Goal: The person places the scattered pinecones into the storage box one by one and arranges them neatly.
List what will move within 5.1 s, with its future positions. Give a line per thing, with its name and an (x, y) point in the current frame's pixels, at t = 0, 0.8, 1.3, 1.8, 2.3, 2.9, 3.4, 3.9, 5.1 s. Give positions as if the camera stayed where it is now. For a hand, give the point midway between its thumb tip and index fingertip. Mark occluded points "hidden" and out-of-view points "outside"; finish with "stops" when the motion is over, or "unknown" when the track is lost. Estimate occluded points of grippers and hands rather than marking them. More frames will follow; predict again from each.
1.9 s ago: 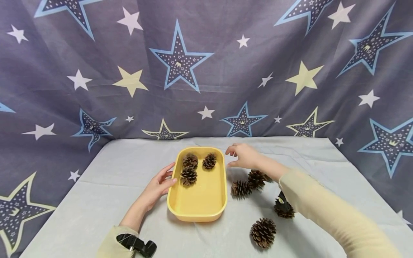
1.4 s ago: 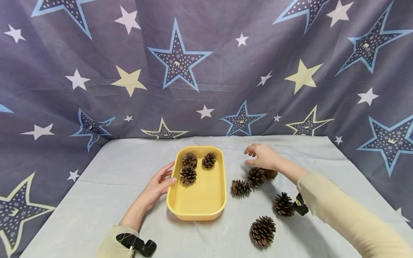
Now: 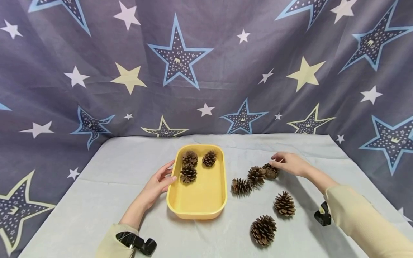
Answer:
brown pinecone: (270, 171) (272, 173) (274, 169) (272, 162) (262, 157) (249, 158) (235, 158) (222, 158) (209, 172)
right hand: (265, 159) (265, 165) (265, 165) (262, 159) (251, 154) (239, 156) (226, 155) (211, 157) (201, 173)

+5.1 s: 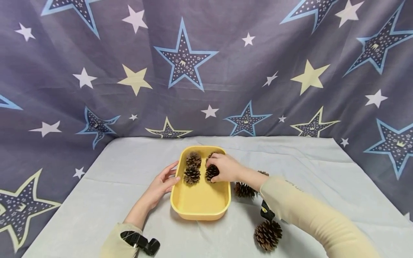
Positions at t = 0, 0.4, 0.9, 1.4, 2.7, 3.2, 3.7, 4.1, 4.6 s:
brown pinecone: (262, 175) (262, 175) (262, 175) (262, 175) (261, 181) (262, 177) (262, 172) (257, 168) (242, 166)
right hand: (204, 174) (204, 174) (210, 166) (232, 165) (251, 181) (253, 178) (252, 171) (246, 166) (231, 164)

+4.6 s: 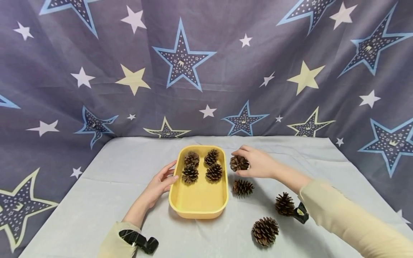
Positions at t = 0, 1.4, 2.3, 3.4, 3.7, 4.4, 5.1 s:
brown pinecone: (239, 164) (203, 179) (191, 188) stops
right hand: (228, 163) (193, 181) (183, 189) (180, 185) (184, 179) (214, 171) (235, 178)

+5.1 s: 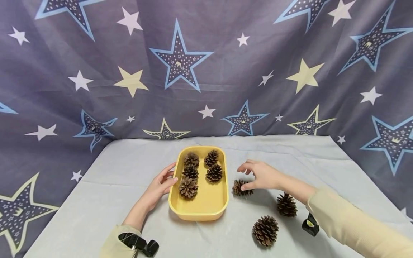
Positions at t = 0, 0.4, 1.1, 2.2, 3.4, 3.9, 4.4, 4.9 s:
brown pinecone: (243, 188) (243, 188) (244, 187) (244, 171) (230, 164) (221, 168) (216, 176) (216, 183)
right hand: (234, 179) (239, 187) (238, 187) (239, 168) (223, 163) (213, 166) (208, 175) (207, 184)

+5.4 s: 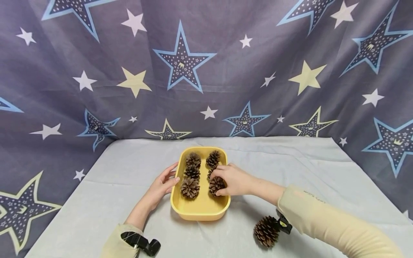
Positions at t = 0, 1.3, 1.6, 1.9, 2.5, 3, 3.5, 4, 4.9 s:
brown pinecone: (286, 206) (286, 206) (286, 206) (286, 206) (286, 206) (288, 206) (286, 202) (271, 186) (228, 178)
right hand: (209, 186) (213, 175) (228, 174) (242, 178) (270, 195) (276, 202) (275, 200) (260, 187) (220, 177)

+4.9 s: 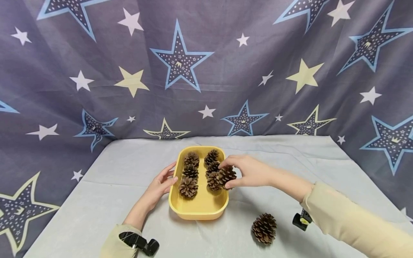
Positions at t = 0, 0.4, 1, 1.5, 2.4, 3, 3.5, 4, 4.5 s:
brown pinecone: (226, 177) (217, 182) (215, 194) (214, 196) (210, 198) stops
large brown pinecone: (264, 228) (264, 228) (264, 228) (264, 228) (264, 228) (262, 222) (244, 197) (214, 185) (195, 192)
right hand: (218, 176) (208, 182) (206, 196) (206, 196) (250, 219) (255, 223) (234, 196) (205, 182) (187, 193)

